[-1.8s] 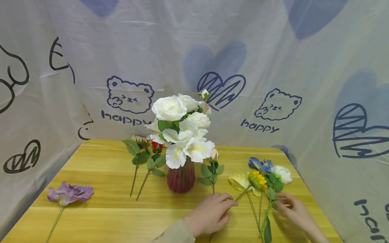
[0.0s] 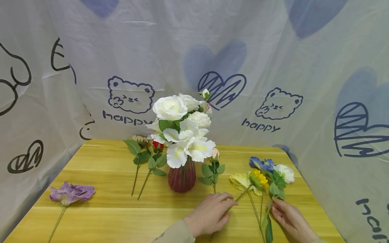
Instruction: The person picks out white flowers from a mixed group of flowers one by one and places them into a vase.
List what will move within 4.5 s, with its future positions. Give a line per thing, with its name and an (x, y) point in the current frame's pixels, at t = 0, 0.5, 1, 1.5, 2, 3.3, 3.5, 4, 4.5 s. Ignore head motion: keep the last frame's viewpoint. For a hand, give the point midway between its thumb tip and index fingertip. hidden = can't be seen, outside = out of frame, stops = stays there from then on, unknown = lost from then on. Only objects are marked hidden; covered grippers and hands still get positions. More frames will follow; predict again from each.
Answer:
white rose with leafy stem: (284, 174) (285, 173) (291, 160) (286, 139) (264, 116) (261, 102) (269, 97) (309, 90) (305, 91)
ribbed red glass vase: (182, 177) (182, 177) (182, 177) (182, 177) (183, 176) (187, 176) (189, 177) stops
left hand: (231, 203) (228, 200) (222, 192) (206, 182) (178, 169) (186, 160) (188, 161) stops
right hand: (268, 196) (268, 192) (266, 185) (255, 173) (235, 160) (227, 151) (228, 147) (233, 135) (227, 134)

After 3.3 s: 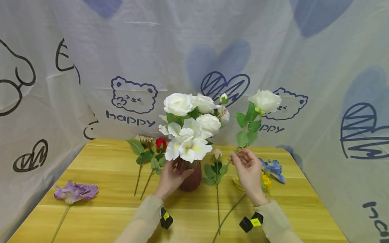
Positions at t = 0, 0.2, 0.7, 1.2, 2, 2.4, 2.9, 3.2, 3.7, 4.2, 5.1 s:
white rose with leafy stem: (264, 102) (273, 97) (315, 90) (310, 91) (269, 92) (269, 88) (286, 87) (281, 90) (285, 90) (267, 94) (248, 109)
right hand: (229, 152) (231, 147) (236, 135) (230, 135) (215, 137) (215, 136) (221, 132) (219, 133) (220, 131) (214, 136) (206, 146)

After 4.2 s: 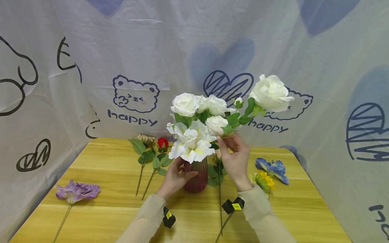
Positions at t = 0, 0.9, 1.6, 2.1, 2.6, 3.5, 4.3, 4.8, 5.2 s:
white rose with leafy stem: (270, 95) (251, 109) (260, 109) (271, 120) (284, 117) (319, 116) (255, 112) (254, 108) (225, 117)
white iris with yellow streaks: (191, 142) (191, 142) (191, 142) (191, 138) (186, 130) stops
left hand: (193, 162) (193, 160) (194, 164) (204, 158) (197, 149) (194, 145) (191, 146) stops
right hand: (216, 137) (208, 146) (211, 143) (221, 140) (232, 131) (255, 124) (216, 130) (215, 129) (203, 139)

